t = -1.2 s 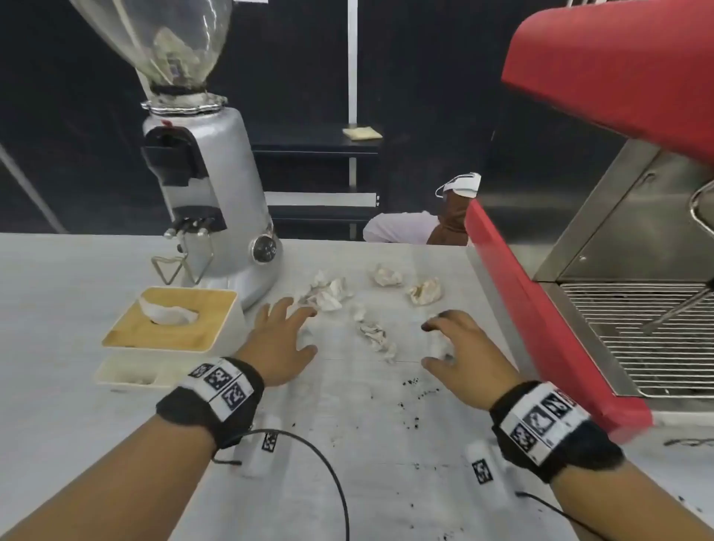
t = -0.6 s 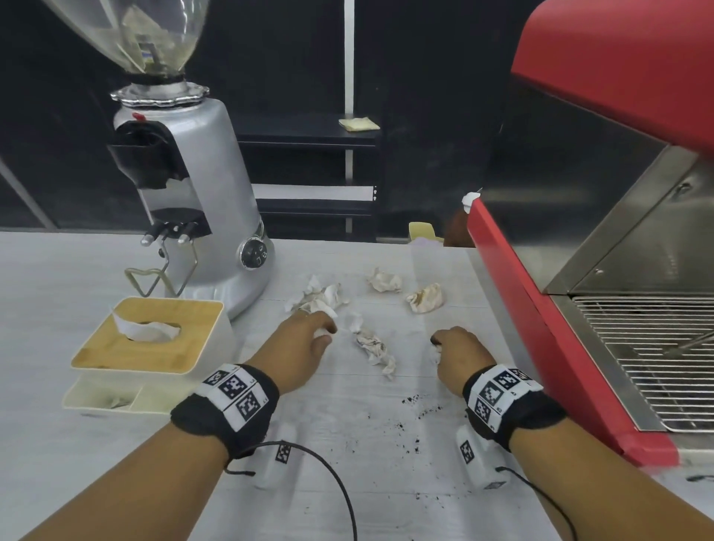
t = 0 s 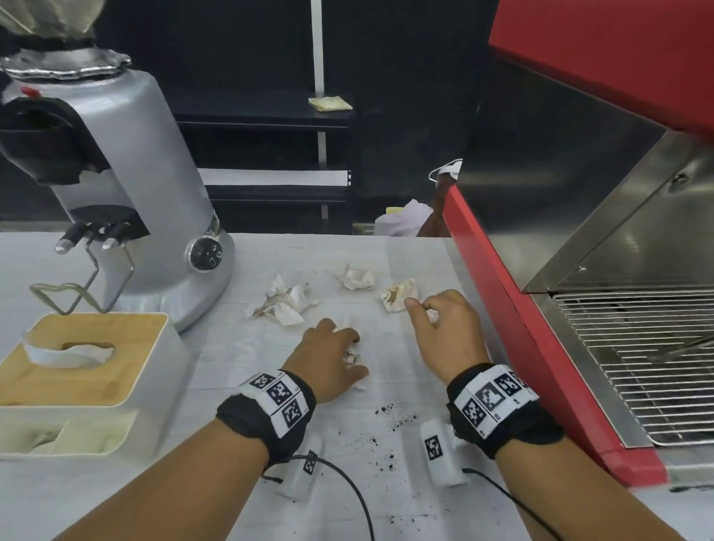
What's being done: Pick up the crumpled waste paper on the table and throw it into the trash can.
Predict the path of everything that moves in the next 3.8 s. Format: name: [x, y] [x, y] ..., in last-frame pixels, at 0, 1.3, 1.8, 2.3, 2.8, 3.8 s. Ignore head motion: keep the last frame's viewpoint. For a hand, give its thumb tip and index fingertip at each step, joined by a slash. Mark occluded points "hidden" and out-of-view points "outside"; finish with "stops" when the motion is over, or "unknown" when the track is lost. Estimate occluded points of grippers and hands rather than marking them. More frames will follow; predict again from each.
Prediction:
large crumpled white tissue: [283, 302] [298, 295] [283, 287] [282, 303] [410, 348] hidden
small crumpled white tissue: [356, 278] [355, 275] [352, 291] [380, 305] [581, 433] hidden
brown-stained crumpled tissue: [398, 296] [386, 275] hidden hidden hidden hidden
left hand: [369, 369]/[358, 339] [305, 308]/[287, 300] [283, 304]/[277, 297] [301, 306]/[284, 309] [435, 360]/[437, 352] unknown
right hand: [411, 302]/[418, 326] [373, 274]/[382, 275] [353, 301]/[351, 291] [368, 309]/[382, 312] [527, 395]/[537, 421] unknown

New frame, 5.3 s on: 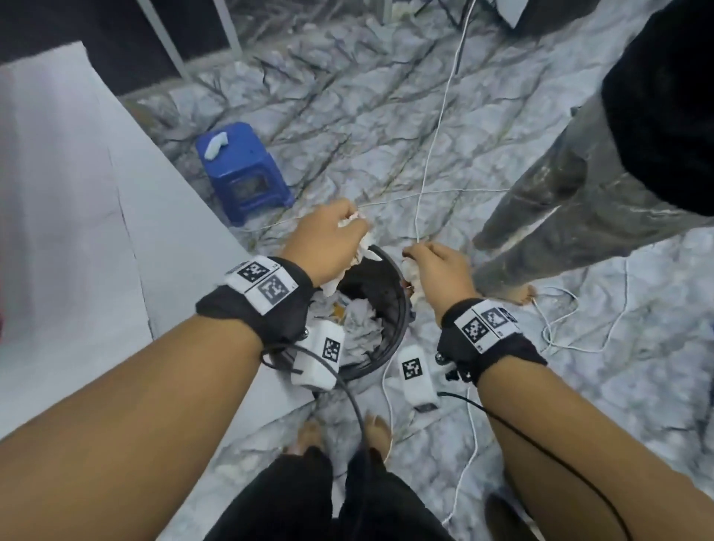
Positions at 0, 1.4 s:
large crumpled white tissue: [357, 243] [330, 278]
left hand: [365, 218]/[362, 228] [325, 259]/[319, 271]
right hand: [412, 252]/[408, 268] [361, 255]/[356, 273]

